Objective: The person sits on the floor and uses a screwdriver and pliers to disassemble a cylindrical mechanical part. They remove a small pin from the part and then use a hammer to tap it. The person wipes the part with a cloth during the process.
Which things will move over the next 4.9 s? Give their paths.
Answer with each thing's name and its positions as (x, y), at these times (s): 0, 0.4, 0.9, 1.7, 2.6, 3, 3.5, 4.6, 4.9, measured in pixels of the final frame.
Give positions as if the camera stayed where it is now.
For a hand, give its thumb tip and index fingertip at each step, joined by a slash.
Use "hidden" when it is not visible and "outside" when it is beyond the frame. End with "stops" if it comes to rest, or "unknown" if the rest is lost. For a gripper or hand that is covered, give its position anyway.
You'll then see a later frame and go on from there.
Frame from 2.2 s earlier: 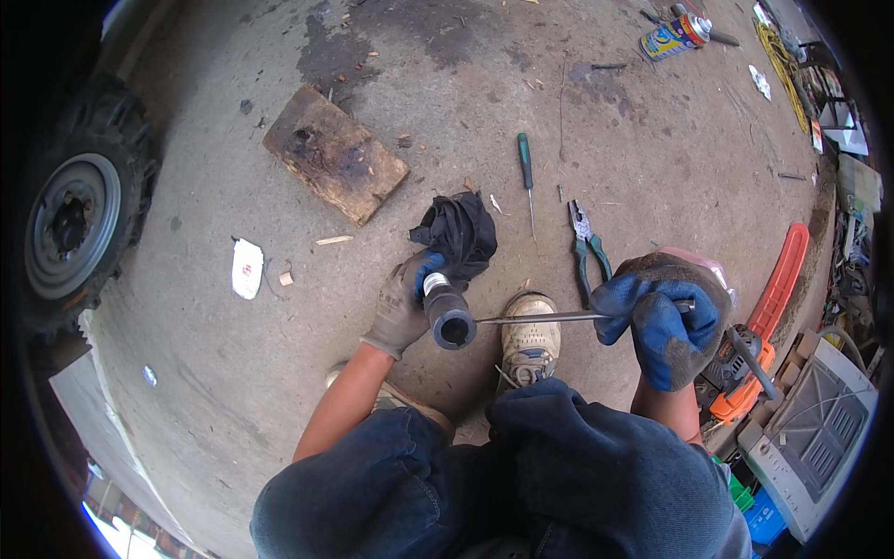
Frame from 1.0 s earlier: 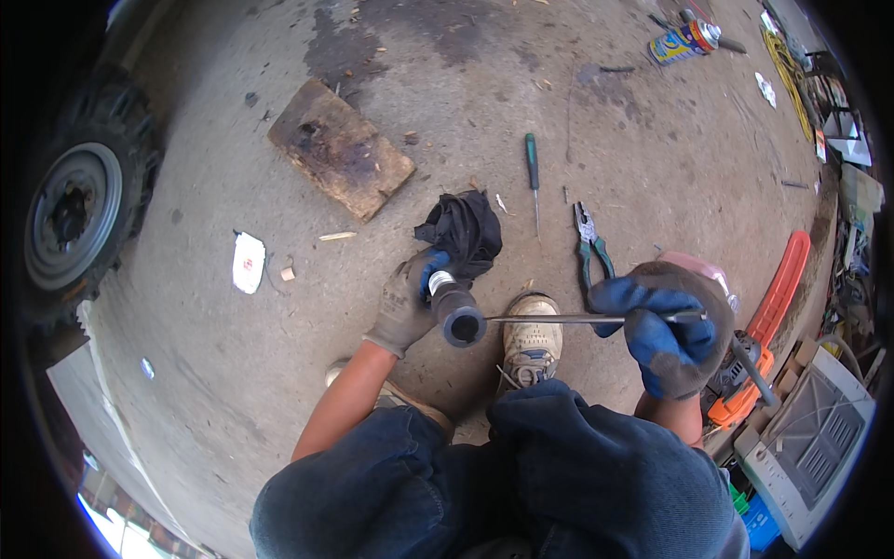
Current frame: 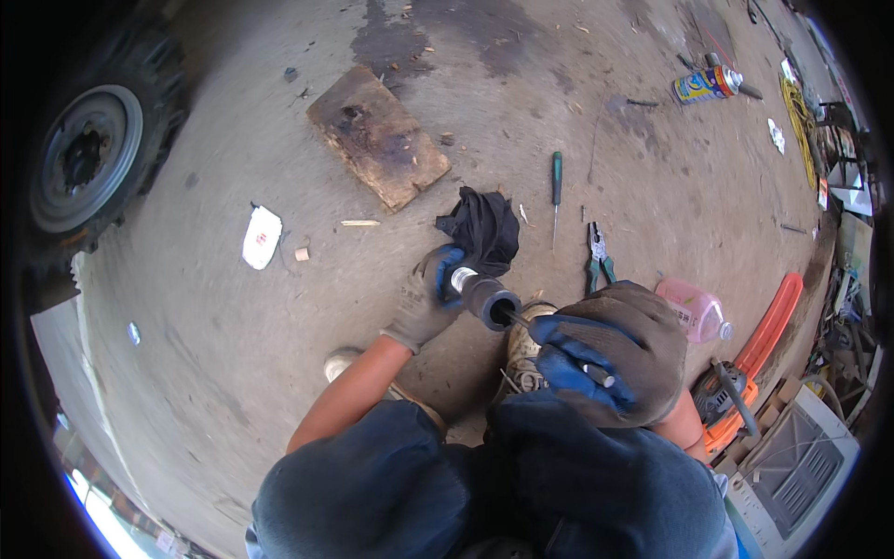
cylindrical mechanical part with spring: (485, 298) (485, 306) (488, 318) (491, 316) (486, 314) hidden hidden hidden hidden
thin steel punch rod: (562, 351) (550, 339) (540, 353) (526, 363) (524, 356) (542, 374) (531, 353) (496, 309) (486, 297)
green-handled pliers: (599, 257) (599, 257) (599, 257) (599, 257) (599, 257) (599, 257) (599, 254) (563, 325) (623, 247)
left hand: (469, 299)/(456, 250) (481, 365)/(497, 272) (505, 342)/(512, 279) (509, 336)/(514, 282) (508, 339)/(515, 281) (504, 348)/(523, 308) (501, 339)/(514, 311) (506, 329)/(526, 296) (469, 315)/(492, 291)
right hand: (548, 383)/(549, 324) (534, 363)/(523, 309) (553, 393)/(558, 340) (521, 392)/(510, 343) (522, 382)/(512, 329) (507, 390)/(496, 340) (583, 299)/(615, 259) (604, 411)/(566, 324) (603, 340)/(637, 237)

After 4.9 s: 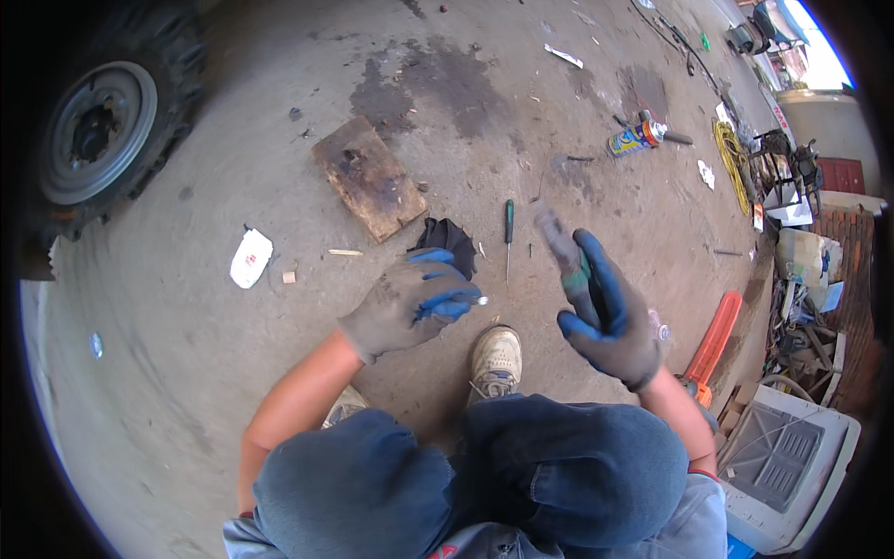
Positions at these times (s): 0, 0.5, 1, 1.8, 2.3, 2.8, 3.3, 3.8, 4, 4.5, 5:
cylindrical mechanical part with spring: hidden hidden (450, 303) (474, 294) (627, 241) (795, 258) (775, 291) (725, 313) (720, 312) (769, 331) (772, 321)
thin steel punch rod: (467, 299) (464, 301) (494, 296) (554, 281) (721, 286) (805, 330) (775, 338) (734, 325) (745, 319) (790, 338) (794, 326)
green-handled pliers: (568, 263) (536, 298) (536, 301) (536, 301) (536, 301) hidden hidden hidden hidden hidden hidden
black cloth: (446, 243) (446, 243) (446, 243) (457, 250) (787, 114) (856, 228) (831, 297) (766, 324) (774, 313) (803, 299) (776, 310)
left hand: (453, 315)/(472, 294) (460, 312)/(475, 285) (433, 344)/(404, 276) (431, 313)/(417, 279) (780, 201)/(759, 92) (863, 227)/(854, 201) (828, 287)/(823, 288) (765, 315)/(760, 316) (774, 302)/(767, 300) (805, 289)/(801, 297) (779, 291)/(776, 294)
right hand: (561, 324)/(578, 243) (523, 319)/(540, 270) (518, 309)/(511, 287) (603, 266)/(581, 277) (731, 296)/(733, 294) (800, 353)/(806, 339) (764, 363)/(779, 352) (729, 340)/(737, 332) (743, 331)/(748, 322) (792, 338)/(791, 336) (795, 326)/(795, 328)

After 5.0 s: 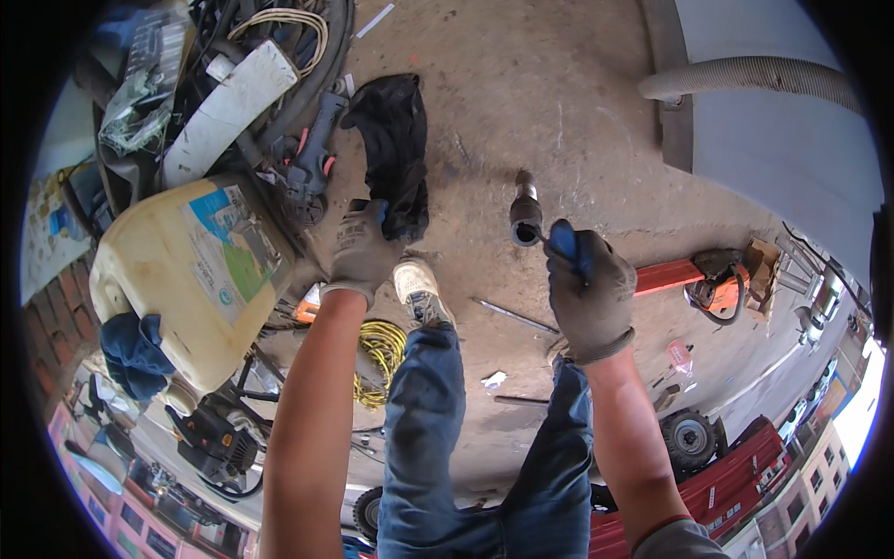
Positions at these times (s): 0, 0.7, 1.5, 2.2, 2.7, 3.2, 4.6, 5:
cylindrical mechanical part with spring: (525, 212) (552, 193) (550, 197) (537, 186) stops
thin steel punch rod: (545, 240) (586, 211) (594, 227) (562, 399) hidden hidden (656, 176) (682, 232)
black cloth: (393, 151) (409, 167) (419, 183) stops
ball-peen hammer: (522, 400) (522, 400) (522, 400) (522, 400) (522, 400) (533, 399) (580, 341) (577, 331)
long steel bar: (518, 316) (518, 316) (518, 316) (518, 316) (518, 316) (518, 316) (653, 188) (653, 164)
left hand: (402, 234)/(381, 201) (423, 263)/(404, 240) (432, 275)/(415, 251) (553, 428)/(581, 396) (538, 433)/(542, 418) (495, 365)/(493, 351) (645, 181)/(642, 157) (714, 225)/(684, 199)
right hand: (555, 251)/(568, 253) (602, 209)/(609, 224) (605, 226)/(617, 245) (577, 421)/(582, 412) (556, 443)/(558, 430) (522, 392)/(514, 393) (571, 354)/(570, 354) (572, 347)/(578, 324)

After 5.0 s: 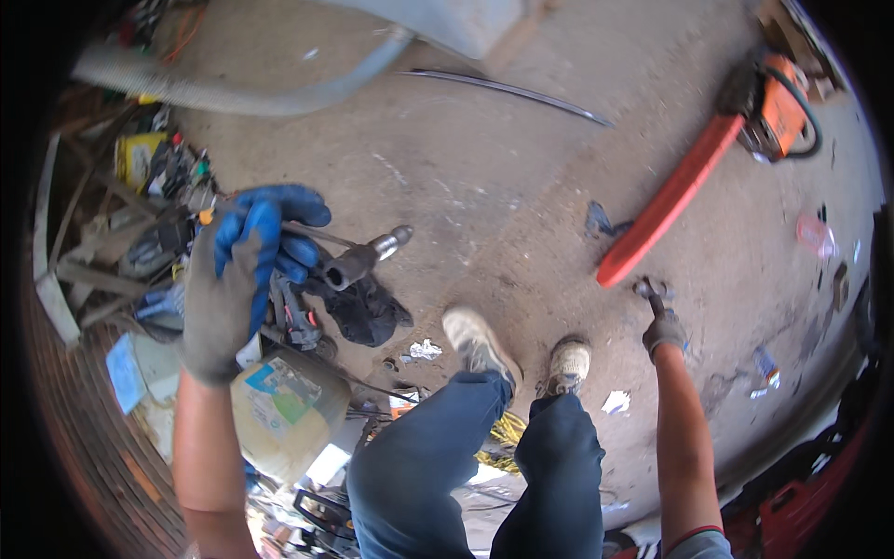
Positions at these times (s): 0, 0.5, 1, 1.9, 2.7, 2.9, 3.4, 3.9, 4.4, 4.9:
thin steel punch rod: (319, 233) (220, 324) (231, 331) (247, 306) (265, 286) (267, 289) (269, 287) (276, 288) (277, 280) (281, 279)
ball-peen hammer: (657, 305) (670, 288) hidden hidden (704, 353) (696, 358) (672, 370) (654, 372) (265, 364) (228, 337)
left hand: (275, 212)/(304, 200) (237, 315)/(244, 280) (240, 339)/(248, 292) (228, 317)/(265, 297) (257, 303)/(289, 278) (258, 307)/(293, 280) (256, 304)/(300, 282) (265, 306)/(304, 284) (270, 303)/(304, 287) (287, 285)/(307, 258)
right hand: (658, 328)/(654, 296) (670, 312)/(663, 286) (666, 310)/(668, 298) (659, 311)/(664, 303) (689, 351)/(694, 336) (674, 360)/(679, 341) (643, 383)/(652, 357) (627, 384)/(639, 353) (305, 410)/(271, 328) (270, 387)/(224, 325)

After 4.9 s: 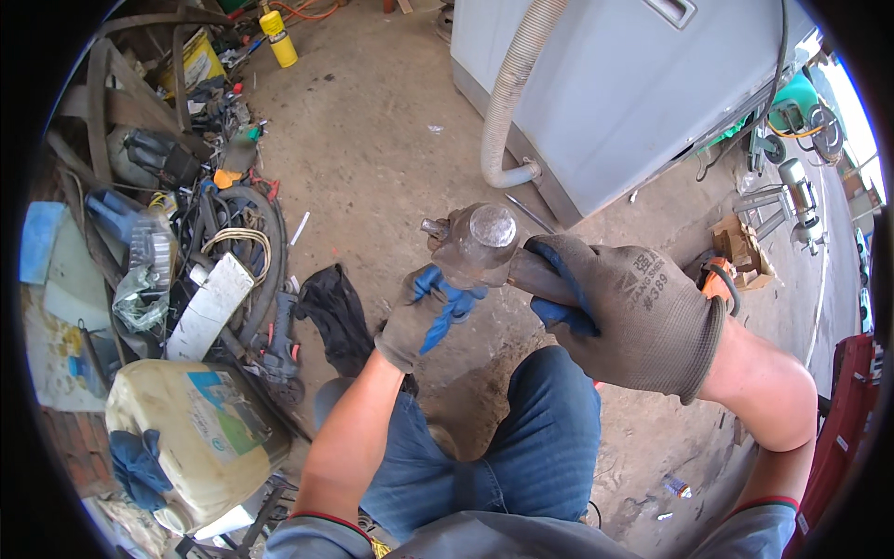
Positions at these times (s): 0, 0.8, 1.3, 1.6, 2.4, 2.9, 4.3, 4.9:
thin steel punch rod: (454, 272) (454, 276) (432, 269) (431, 274) (423, 287) (365, 290) (412, 289) (472, 250)
ball-peen hammer: (524, 268) (597, 179) (598, 232) (555, 305) (510, 296) stops
left hand: (445, 283)/(464, 273) (445, 292)/(462, 288) (431, 280)/(447, 291) (430, 284)/(455, 288) (437, 282)/(461, 291) (373, 282)/(423, 288) (391, 281)/(435, 278) (452, 262)/(476, 253)
right hand: (574, 315)/(545, 256) (590, 273)/(574, 196) (596, 285)/(590, 227) (534, 286)/(538, 286) (460, 344)/(468, 296) (466, 342)/(471, 299) (521, 297)/(518, 279) (505, 278)/(496, 225)

